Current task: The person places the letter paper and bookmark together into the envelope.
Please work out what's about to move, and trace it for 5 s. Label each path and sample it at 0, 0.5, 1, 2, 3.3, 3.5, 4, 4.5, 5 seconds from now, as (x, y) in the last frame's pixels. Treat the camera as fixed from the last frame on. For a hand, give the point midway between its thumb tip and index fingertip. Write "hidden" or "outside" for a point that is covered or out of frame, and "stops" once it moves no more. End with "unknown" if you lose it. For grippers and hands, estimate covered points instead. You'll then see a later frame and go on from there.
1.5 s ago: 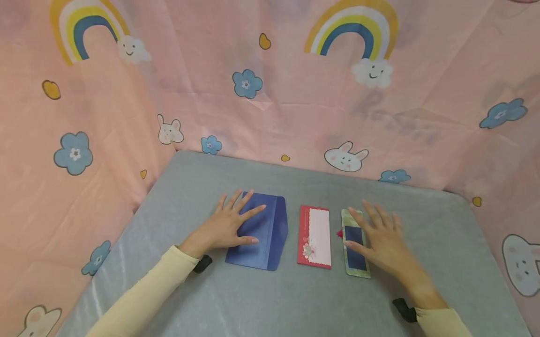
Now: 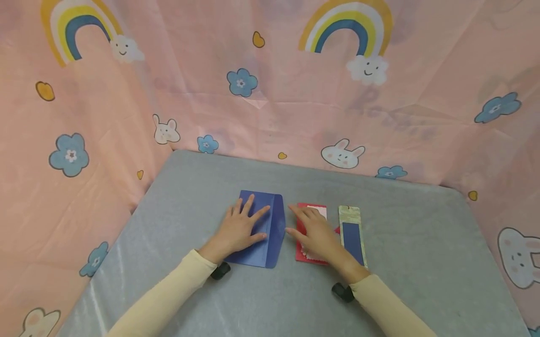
right hand: (295, 218) (287, 217) (283, 220) (282, 224) (283, 224) (283, 224) (283, 225) (280, 223) (277, 217)

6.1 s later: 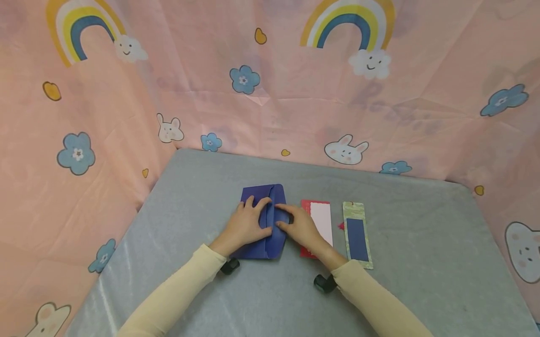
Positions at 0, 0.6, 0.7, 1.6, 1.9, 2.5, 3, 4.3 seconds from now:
right hand: (284, 213) (299, 207) (302, 206) (333, 210) (335, 213) (332, 218) (330, 220) (329, 222)

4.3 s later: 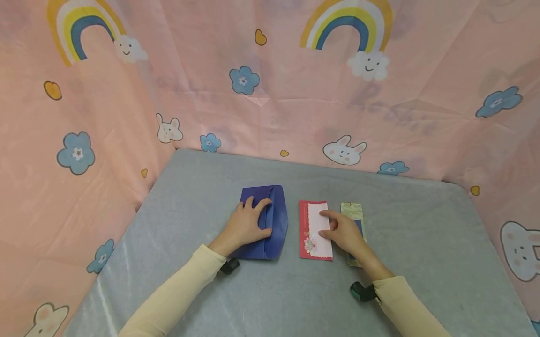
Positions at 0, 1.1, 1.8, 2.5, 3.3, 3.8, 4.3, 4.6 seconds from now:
red and white letter paper: (316, 230) (315, 228) (313, 230) (316, 227) (316, 219) (313, 218) (309, 216) (304, 215)
right hand: (327, 222) (328, 218) (326, 220) (327, 216) (327, 209) (325, 207) (320, 205) (315, 204)

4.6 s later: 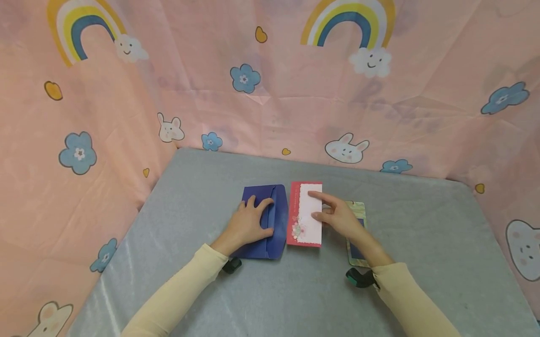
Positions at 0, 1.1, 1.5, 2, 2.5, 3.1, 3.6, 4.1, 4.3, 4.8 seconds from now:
red and white letter paper: (305, 214) (292, 220) (290, 221) (288, 221) (286, 221) (283, 220) stops
right hand: (317, 203) (303, 209) (302, 210) (299, 211) (297, 211) (294, 212) (291, 213) (293, 209) stops

